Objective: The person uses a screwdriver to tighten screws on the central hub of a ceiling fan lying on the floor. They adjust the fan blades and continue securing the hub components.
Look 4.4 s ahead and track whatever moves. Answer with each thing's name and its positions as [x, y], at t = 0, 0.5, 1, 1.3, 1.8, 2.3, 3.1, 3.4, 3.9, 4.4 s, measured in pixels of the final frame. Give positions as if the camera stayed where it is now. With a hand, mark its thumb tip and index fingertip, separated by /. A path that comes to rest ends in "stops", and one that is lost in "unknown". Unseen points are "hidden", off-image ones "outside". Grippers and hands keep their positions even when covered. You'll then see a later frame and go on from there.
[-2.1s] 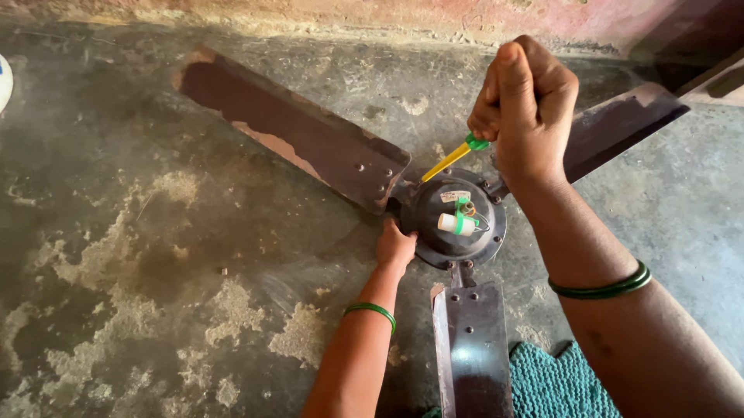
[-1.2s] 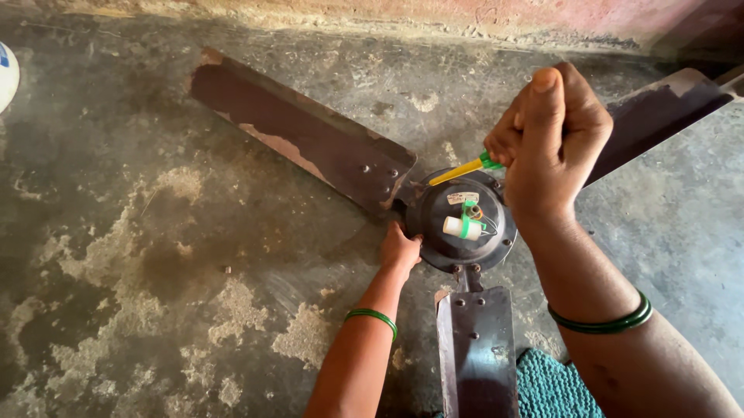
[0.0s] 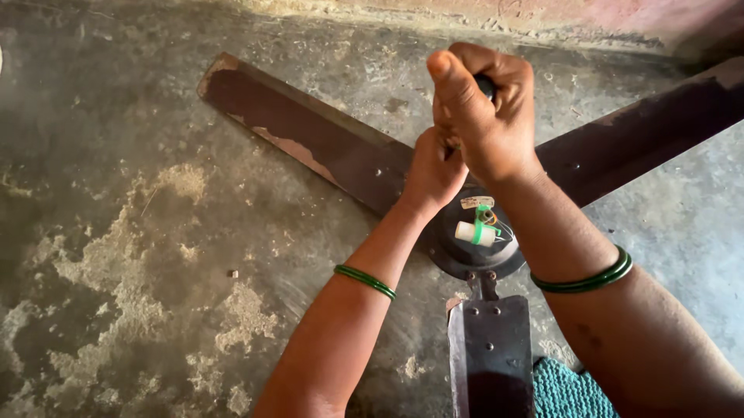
screwdriver with green handle and yellow shaft: [453, 142] [472, 145] [479, 146] [469, 144] [463, 147] [449, 138] [437, 135] [490, 139] [677, 225] [674, 196]
left hand: [475, 139]/[475, 150] [495, 158]/[492, 164] [494, 142]/[485, 157] [487, 136]/[481, 150] [489, 157]/[483, 165] [459, 131]/[451, 124] [434, 105]/[443, 123] [484, 144]/[478, 136] [651, 226]/[601, 216] [602, 197]/[604, 190]
right hand: [437, 55]/[453, 109] [524, 47]/[510, 113] [493, 50]/[491, 84] [465, 56]/[462, 100] [519, 72]/[487, 123] [409, 94]/[401, 120] [422, 81]/[425, 115] [472, 122]/[480, 139] outside outside

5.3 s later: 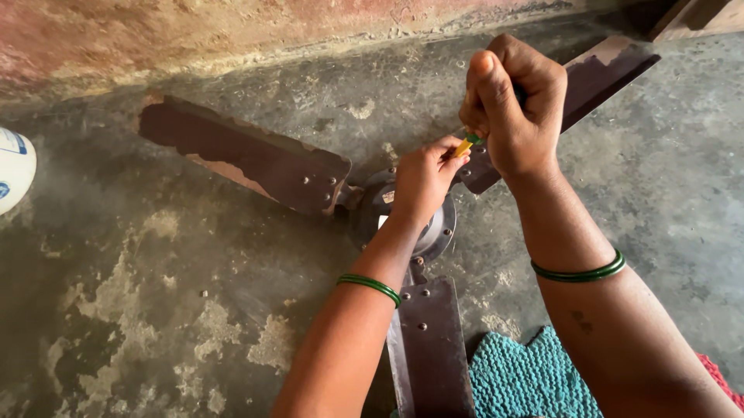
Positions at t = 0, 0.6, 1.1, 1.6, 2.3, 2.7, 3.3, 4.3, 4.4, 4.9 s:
screwdriver with green handle and yellow shaft: [464, 147] [471, 147] [468, 152] [475, 150] [476, 145] [476, 148] [489, 128] [466, 135] stops
left hand: [468, 156]/[466, 146] [470, 158]/[466, 149] [467, 162]/[468, 153] [465, 164]/[466, 152] [472, 158]/[474, 147] [449, 167]/[466, 149] [413, 198]/[416, 193] stops
right hand: [489, 61]/[490, 108] [506, 51]/[496, 102] [497, 52]/[492, 106] [529, 63]/[508, 109] [537, 54]/[516, 100] [555, 55]/[532, 104] [600, 30]/[566, 87] [544, 44]/[526, 99] stops

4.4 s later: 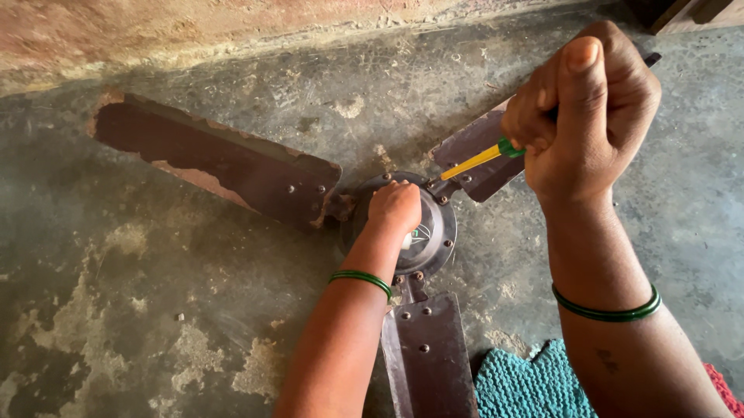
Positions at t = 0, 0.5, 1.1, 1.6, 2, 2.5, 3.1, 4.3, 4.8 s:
screwdriver with green handle and yellow shaft: [484, 156] [483, 156] [480, 153] [476, 140] [487, 128] [490, 126] [473, 142] [479, 134] [499, 141]
left hand: [407, 201]/[410, 198] [407, 200]/[411, 199] [409, 202]/[411, 198] [518, 146]/[516, 142] [523, 134]/[512, 138] [508, 132]/[502, 131] [497, 136]/[485, 141] [519, 131]/[510, 126] [530, 134]/[515, 129]
right hand: [596, 51]/[557, 113] [591, 54]/[554, 114] [575, 37]/[544, 97] [525, 38]/[516, 94] [548, 14]/[515, 79] [475, 75]/[463, 102] [501, 36]/[480, 83] [543, 16]/[516, 96] [586, 31]/[556, 102]

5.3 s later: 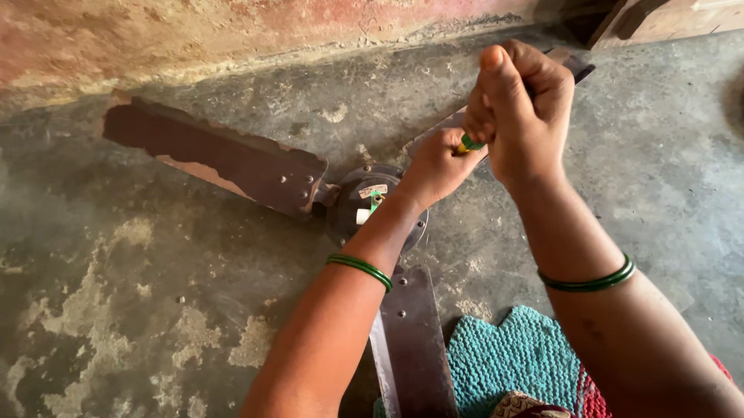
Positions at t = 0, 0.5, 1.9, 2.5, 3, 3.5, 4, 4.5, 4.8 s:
screwdriver with green handle and yellow shaft: [465, 146] [461, 145] [450, 146] [451, 141] [440, 148] [434, 151] [430, 152] [458, 152] [470, 146]
left hand: [490, 147]/[470, 160] [479, 141]/[467, 153] [472, 140]/[465, 147] [467, 130]/[461, 142] [455, 134]/[451, 138] [452, 135]/[442, 127] [458, 134]/[455, 132] [487, 159]/[479, 157] [494, 139]/[482, 148]
right hand: [497, 51]/[503, 108] [485, 61]/[488, 107] [461, 54]/[466, 111] [472, 48]/[464, 95] [430, 80]/[452, 123] [406, 93]/[417, 124] [445, 58]/[433, 101] [517, 54]/[488, 98] [497, 57]/[489, 106]

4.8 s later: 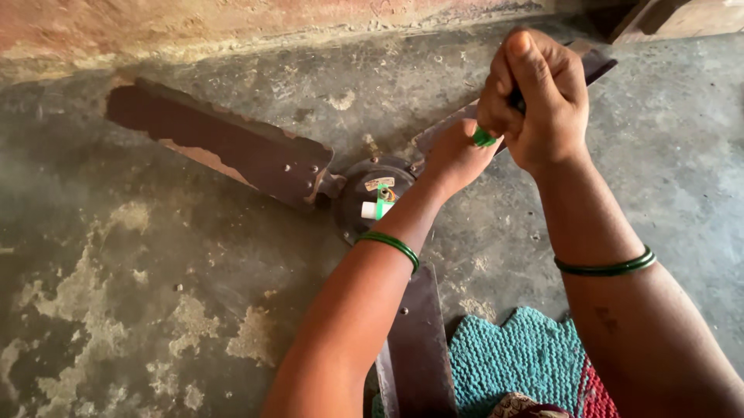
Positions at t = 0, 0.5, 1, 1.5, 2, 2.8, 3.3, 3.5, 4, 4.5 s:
screwdriver with green handle and yellow shaft: [482, 138] [481, 142] [479, 141] [467, 159] [450, 157] [447, 153] [467, 141] [480, 148] [488, 159] [467, 167]
left hand: [506, 131]/[492, 141] [503, 134]/[492, 137] [499, 132]/[489, 136] [480, 145]/[473, 140] [485, 149]/[482, 117] [481, 140]/[477, 129] [491, 148]/[496, 149] [501, 165]/[513, 166] [518, 175]/[530, 166] [499, 170]/[506, 157]
right hand: [526, 42]/[510, 97] [526, 50]/[513, 104] [516, 54]/[503, 106] [465, 92]/[470, 134] [491, 72]/[468, 118] [456, 80]/[456, 124] [526, 57]/[493, 117] [571, 81]/[524, 127] [517, 104]/[503, 142] [512, 97]/[485, 142]

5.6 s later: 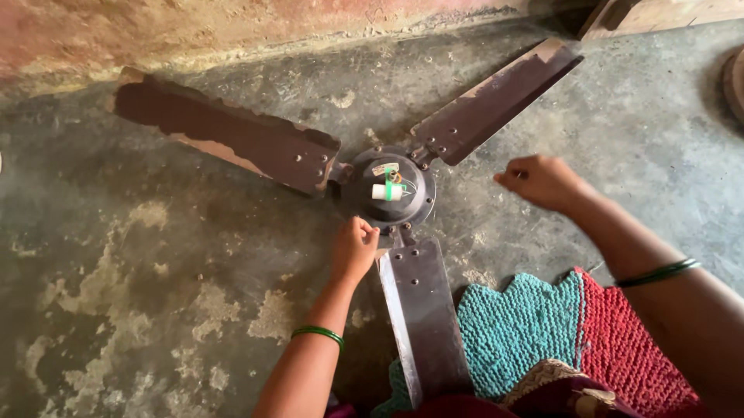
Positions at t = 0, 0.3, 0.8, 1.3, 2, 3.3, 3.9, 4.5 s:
screwdriver with green handle and yellow shaft: [556, 231] [576, 246] [565, 274] stops
brown three-blade ceiling fan: [388, 188] [388, 188] [388, 188] [388, 193] [392, 188] [397, 191] [398, 191] [329, 271]
left hand: [376, 232]/[366, 233] [378, 238]/[368, 240] [389, 249]/[378, 252] [390, 258]/[391, 262] [395, 246]/[396, 251] [371, 159]/[366, 162] [368, 172]/[358, 181] [273, 279]/[274, 280]
right hand: [493, 180]/[506, 185] [475, 235]/[484, 233] [472, 265]/[482, 262] [420, 320]/[445, 265] [461, 293]/[462, 259] [460, 283]/[467, 271] [468, 285]/[471, 265] [427, 342]/[425, 313]

